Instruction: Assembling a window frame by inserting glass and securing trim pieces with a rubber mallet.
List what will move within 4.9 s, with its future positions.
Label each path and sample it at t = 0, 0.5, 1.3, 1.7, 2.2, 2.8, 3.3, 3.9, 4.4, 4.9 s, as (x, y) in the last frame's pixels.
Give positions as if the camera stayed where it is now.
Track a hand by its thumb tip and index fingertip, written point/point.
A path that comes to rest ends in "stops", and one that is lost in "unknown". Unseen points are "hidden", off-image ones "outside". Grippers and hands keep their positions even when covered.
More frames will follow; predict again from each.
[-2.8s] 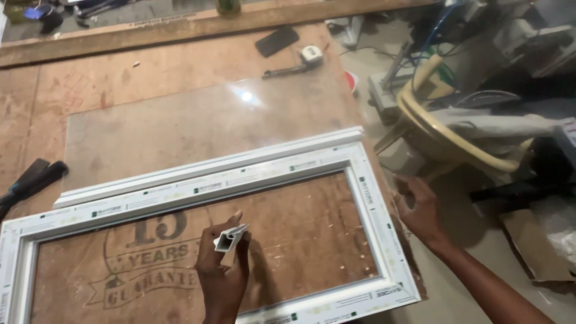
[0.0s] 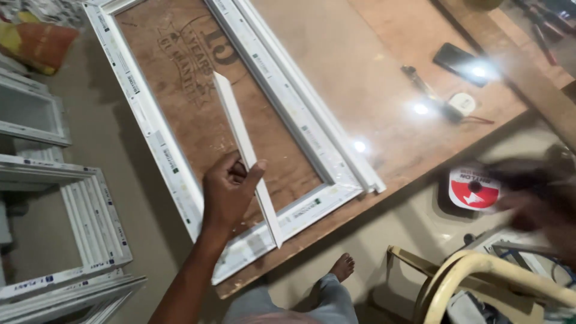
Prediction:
short white trim piece: (248, 157) (222, 151) (206, 135) (204, 126) (174, 114) (176, 109) (166, 103) (180, 104) (220, 106) (236, 101)
black air blow gun: (513, 176) (292, 227) (256, 218) (249, 204) (179, 73) outside (325, 126) (237, 108) (295, 114) (307, 223)
left hand: (260, 165)/(254, 159) (232, 165)/(231, 157) (201, 125)/(200, 121) (196, 113)/(198, 111) (171, 108)/(171, 104) (178, 108)/(173, 105) (169, 101)/(165, 98) (180, 100)/(175, 95) (224, 110)/(217, 100) (247, 137)/(241, 113)
right hand: (487, 221)/(485, 194) (289, 236)/(282, 213) (256, 233)/(260, 202) (248, 217)/(256, 188) (170, 81)/(170, 65) outside (314, 130)/(318, 131) (227, 118)/(224, 117) (290, 135)/(298, 110) (297, 252)/(296, 227)

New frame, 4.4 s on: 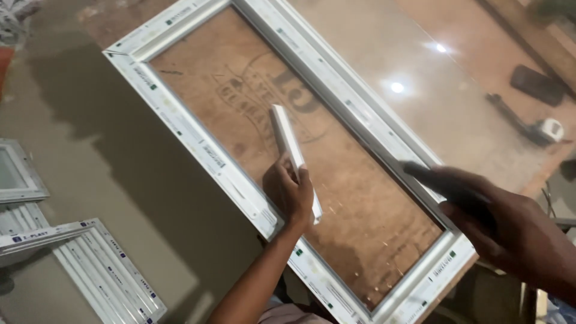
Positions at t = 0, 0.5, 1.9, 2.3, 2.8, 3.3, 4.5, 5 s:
short white trim piece: (296, 163) (371, 186) stops
black air blow gun: (443, 187) (484, 309) outside outside outside outside hidden hidden
left hand: (304, 167)/(289, 156) (351, 201)/(344, 178) outside outside outside outside outside outside
right hand: (450, 216)/(439, 180) outside/(463, 310) outside outside outside outside unknown

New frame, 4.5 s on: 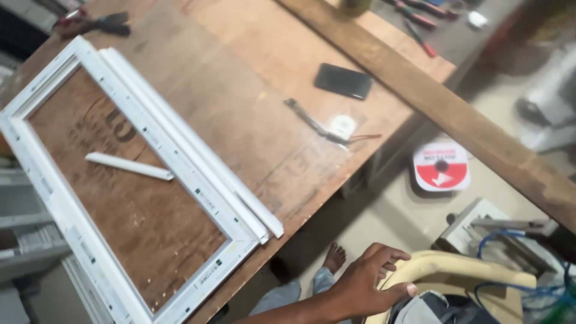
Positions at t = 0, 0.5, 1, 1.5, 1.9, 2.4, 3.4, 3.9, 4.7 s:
frosted glass pane: (220, 112) (220, 112) (220, 112) (223, 89) (218, 92) (243, 84) (247, 94) (223, 130) (183, 138)
white tape measure: (341, 128) (341, 128) (340, 137) (362, 144) (344, 120) stops
slim metal glass cutter: (309, 121) (309, 121) (302, 117) (328, 117) (308, 108) stops
left hand: (412, 291)/(407, 257) (322, 256)/(322, 232) (293, 247)/(292, 221) (319, 207)/(305, 176) (330, 221)/(303, 174) (322, 197)/(298, 165) (318, 192)/(277, 156) (125, 70)/(157, 85) (107, 92)/(108, 79)

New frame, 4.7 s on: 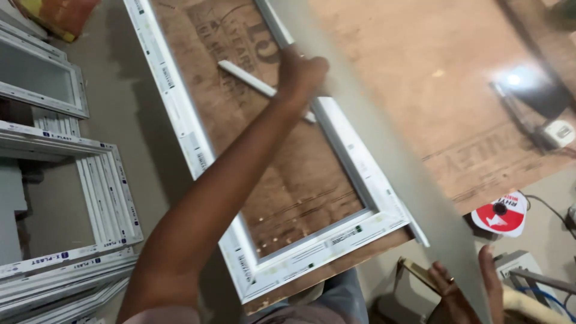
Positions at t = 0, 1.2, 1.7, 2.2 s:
frosted glass pane: (378, 144) (234, 71) (188, 56) (177, 89)
left hand: (320, 66)/(313, 48) outside (101, 26)/outside (109, 52)/(140, 13)
right hand: (486, 251)/(455, 246) (354, 200)/(363, 202) (351, 178)/(353, 189) (350, 111)/(365, 109)

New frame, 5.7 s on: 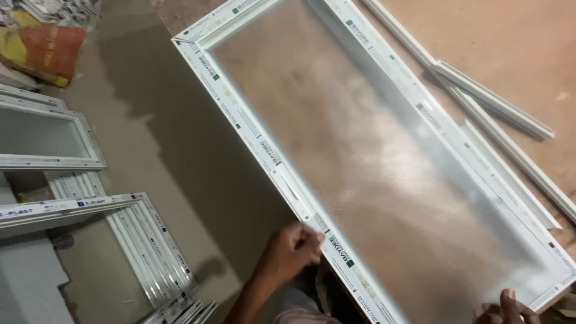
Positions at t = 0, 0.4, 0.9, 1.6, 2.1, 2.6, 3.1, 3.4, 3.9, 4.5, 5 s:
short white trim piece: (510, 175) (510, 175) (510, 175) (510, 175) (510, 175) (510, 175) (510, 175) (510, 175) (510, 175) (480, 148) (485, 183)
frosted glass pane: (369, 167) (361, 167) (357, 168) (335, 154) (335, 153) (340, 155) (336, 162) (335, 163) (332, 153) (342, 153) (342, 153)
left hand: (325, 240)/(321, 249) (319, 223)/(306, 189) (318, 226)/(307, 190) (336, 241)/(308, 191) (368, 295)/(362, 225) (364, 293)/(361, 227) (364, 292)/(361, 227) (361, 286)/(359, 230) (386, 271)/(387, 224) (418, 268)/(422, 224) (443, 240)/(415, 206)
right hand: (540, 296)/(538, 309) (495, 293)/(493, 308) (487, 289)/(486, 301) (467, 291)/(498, 312) (449, 291)/(482, 303) (446, 292)/(480, 306) (443, 294)/(480, 311) (458, 293)/(490, 306) (506, 251)/(518, 254) (496, 175)/(498, 172) (476, 226)/(487, 219)

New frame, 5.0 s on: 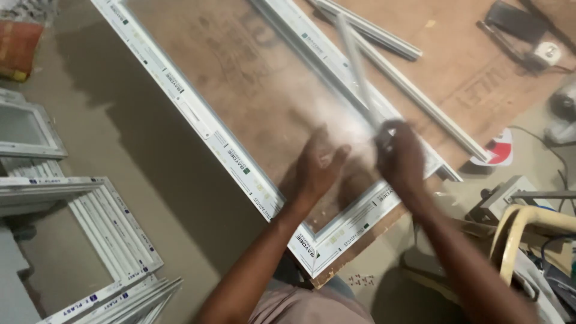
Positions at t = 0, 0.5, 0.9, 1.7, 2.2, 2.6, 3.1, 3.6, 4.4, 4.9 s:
short white trim piece: (364, 86) (341, 158) (333, 184) (372, 198) hidden hidden hidden (365, 182) (364, 200) (356, 200)
red-headed rubber mallet: hidden hidden hidden outside outside outside outside (376, 58) (423, 120) (445, 143)
left hand: (348, 152)/(328, 129) (340, 163)/(341, 138) (336, 191)/(342, 175) (296, 121)/(280, 98) (292, 111)/(278, 91) (293, 103)/(279, 81) (292, 118)/(281, 95) (377, 186)/(367, 168) (379, 191)/(379, 187) (380, 211)/(372, 185)
right hand: (377, 139)/(385, 130) (374, 187)/(384, 173) (411, 134)/(419, 119) (343, 34)/(342, 13) outside outside outside (390, 88)/(384, 69) (427, 132)/(424, 115) (460, 143)/(447, 131)

